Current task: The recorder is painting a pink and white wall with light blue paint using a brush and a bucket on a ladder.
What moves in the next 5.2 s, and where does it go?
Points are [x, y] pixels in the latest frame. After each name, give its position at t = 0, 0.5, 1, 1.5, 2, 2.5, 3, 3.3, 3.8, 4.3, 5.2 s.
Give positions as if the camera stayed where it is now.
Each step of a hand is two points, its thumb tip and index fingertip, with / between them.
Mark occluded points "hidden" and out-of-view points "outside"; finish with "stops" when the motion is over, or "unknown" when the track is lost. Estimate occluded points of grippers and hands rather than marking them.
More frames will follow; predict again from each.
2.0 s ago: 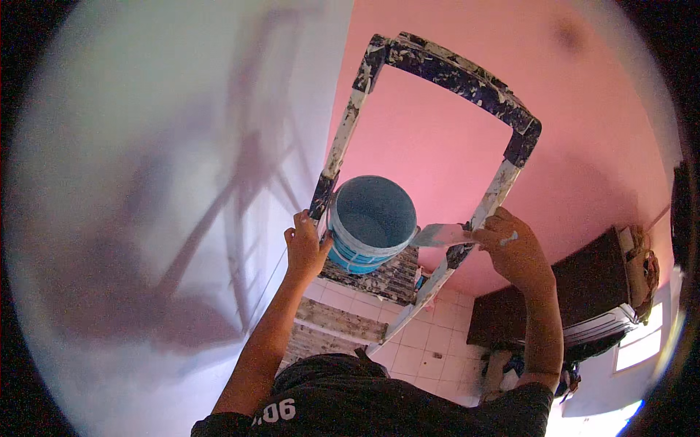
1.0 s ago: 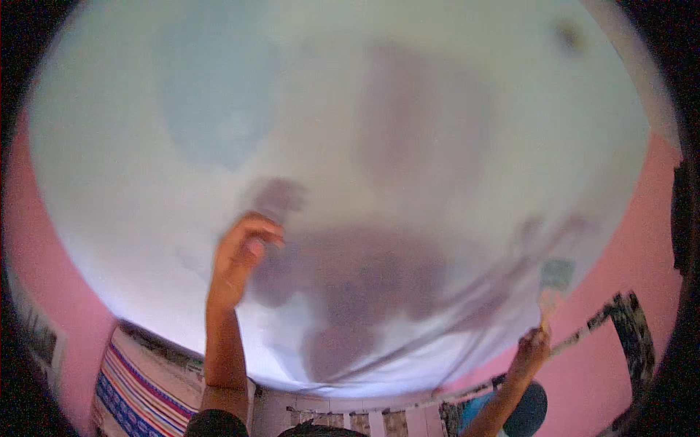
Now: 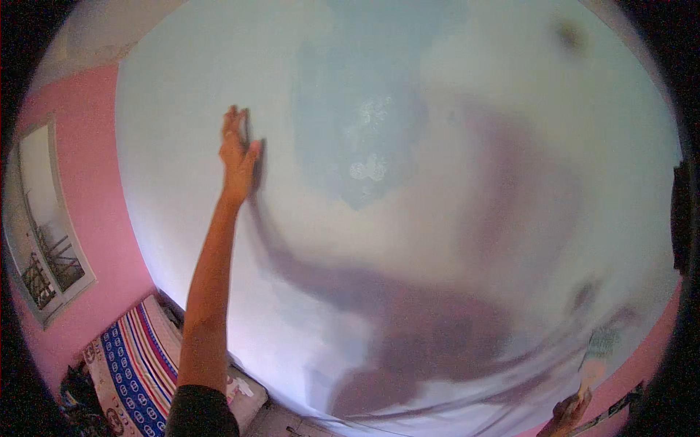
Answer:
pink-handled paintbrush: [592, 371] [396, 47] [338, 11] outside outside outside outside outside outside outside outside
right hand: [586, 400]/[580, 391] [487, 88]/[440, 59] [383, 5]/[368, 4] [334, 0]/outside outside outside outside outside outside outside outside

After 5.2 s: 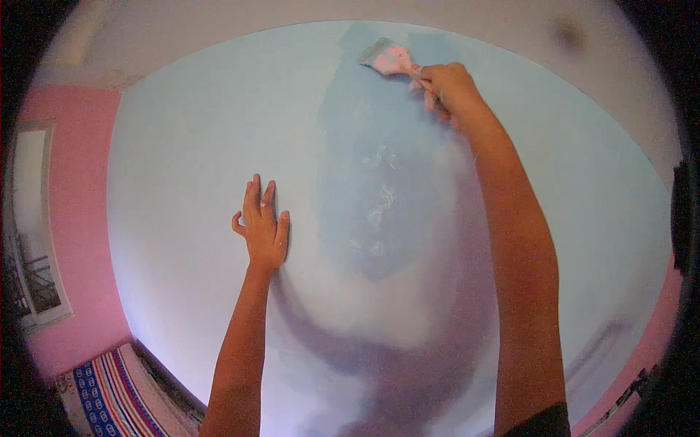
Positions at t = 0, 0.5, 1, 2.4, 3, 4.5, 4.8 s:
pink-handled paintbrush: [394, 61] [410, 38] [412, 47] [470, 68] [523, 311] [441, 280] [451, 305]
left hand: [284, 213]/[271, 185] [285, 213]/[272, 183] [284, 213]/[271, 185] [283, 213]/[271, 187] [292, 277]/[275, 249] [261, 299]/[263, 283] [262, 415]/[267, 417]
right hand: [414, 64]/[419, 87] [441, 26]/[454, 39] [433, 35]/[459, 27] [455, 81]/[475, 73] [545, 328]/[541, 337] [471, 287]/[485, 298] [474, 317]/[492, 320]

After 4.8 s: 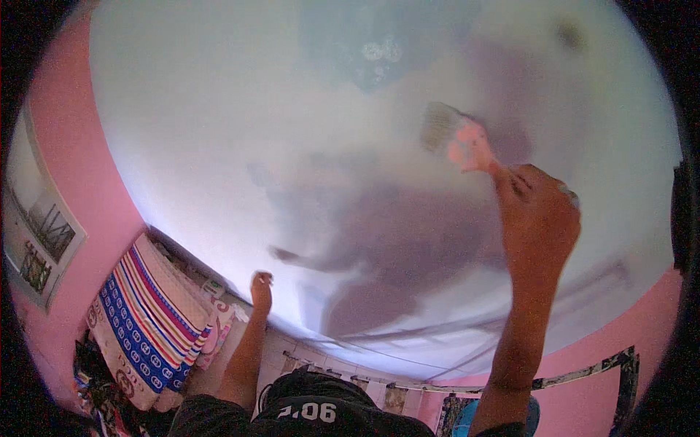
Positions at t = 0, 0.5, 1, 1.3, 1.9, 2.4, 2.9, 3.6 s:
pink-handled paintbrush: [468, 145] [507, 277] [526, 374] outside [518, 436] [501, 430] outside [544, 379]
left hand: [264, 274]/[270, 276] [316, 307]/[317, 306] [452, 400]/[484, 363] [463, 426]/[488, 382] [463, 425]/[487, 381] [465, 431]/[490, 388] [465, 430]/[489, 386] [468, 421]/[491, 392]
right hand: [497, 169]/[518, 182] [505, 306]/[496, 311] [510, 402]/[508, 399] outside [497, 419]/[495, 420] outside outside [531, 391]/[525, 389]

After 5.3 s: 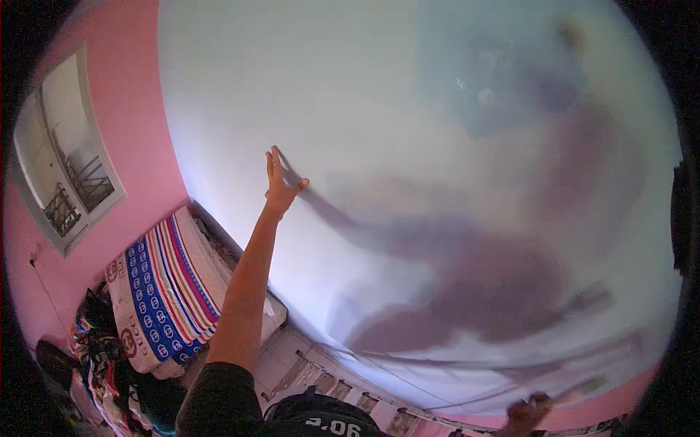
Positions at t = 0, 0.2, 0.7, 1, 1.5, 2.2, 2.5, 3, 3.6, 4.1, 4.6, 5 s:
pink-handled paintbrush: [569, 394] [472, 324] [382, 214] [370, 238] [387, 198] [355, 195] [357, 216] [367, 156] [355, 194] [378, 157] [419, 202] [430, 219]
left hand: [310, 184]/[276, 147] [304, 181]/[267, 159] [308, 181]/[270, 169] [305, 182]/[269, 170] [318, 183]/[280, 176] [313, 183]/[277, 174] stops
right hand: [548, 402]/[539, 392] [437, 346]/[441, 343] [366, 247]/[369, 248] [360, 265]/[360, 271] [369, 232]/[372, 238] [351, 223]/[350, 236] [338, 236]/[339, 243] [344, 191]/[344, 200] [336, 213]/[338, 204] [356, 193]/[347, 209] [400, 225]/[391, 244] [413, 240]/[394, 253]

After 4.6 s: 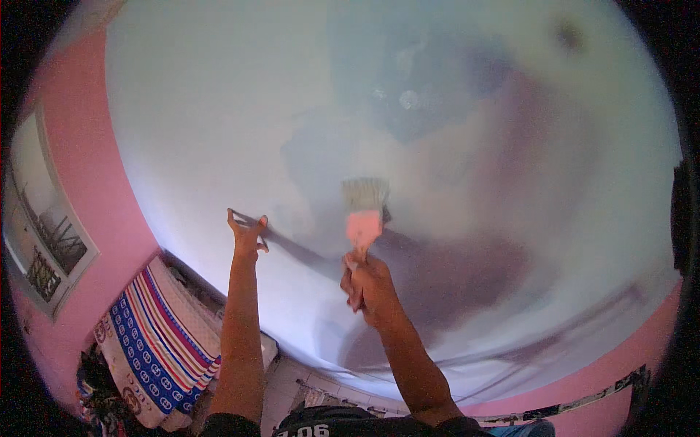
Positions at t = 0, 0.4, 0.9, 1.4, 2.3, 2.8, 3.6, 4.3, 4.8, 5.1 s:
pink-handled paintbrush: [364, 227] [380, 240] [398, 274] [520, 292] [446, 332] [344, 289] [261, 217] [325, 196] [305, 175] [324, 166]
left hand: [267, 217]/[230, 211] [265, 220]/[230, 214] [265, 220]/[235, 215] [260, 244]/[248, 241] [289, 280]/[274, 265] [288, 245]/[272, 240] [289, 237]/[265, 236] [281, 230]/[257, 215] [256, 175]/[235, 165] [253, 178]/[235, 166]
right hand: [350, 254]/[346, 273] [367, 265]/[351, 280] [396, 300]/[390, 309] [514, 322]/[509, 328] [441, 355]/[435, 358] [356, 314]/[365, 320] [272, 233]/[284, 243] [317, 220]/[326, 226] [315, 202]/[324, 213] [316, 197]/[323, 210]

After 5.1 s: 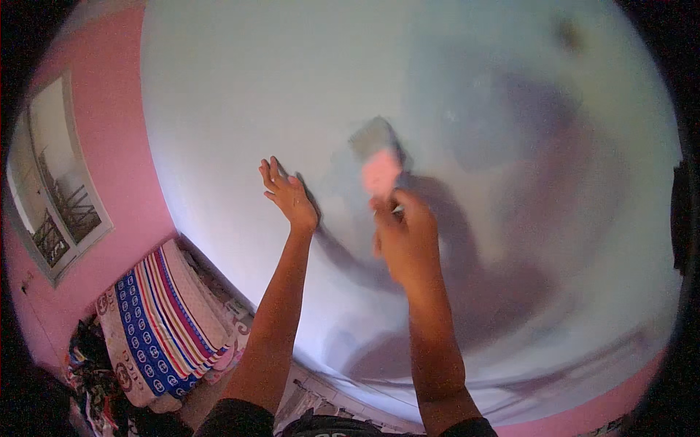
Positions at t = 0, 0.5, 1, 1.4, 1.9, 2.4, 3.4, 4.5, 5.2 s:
pink-handled paintbrush: [381, 173] [372, 225] [330, 240] [315, 245] [314, 243] [302, 212] [310, 216] [320, 254] [339, 225]
left hand: [292, 174]/[272, 158] [267, 178]/[271, 158] [268, 220]/[267, 186] [274, 222]/[270, 189] [262, 226]/[274, 190] [265, 226]/[273, 188] [272, 230]/[267, 188] [266, 228]/[262, 188] [270, 227]/[268, 183]
right hand: [368, 205]/[373, 221] [369, 251]/[372, 263] [326, 261]/[334, 271] [307, 266]/[315, 270] [308, 257]/[301, 268] [302, 227]/[294, 238] [315, 226]/[301, 239] [323, 269]/[316, 280] [323, 259]/[333, 256]

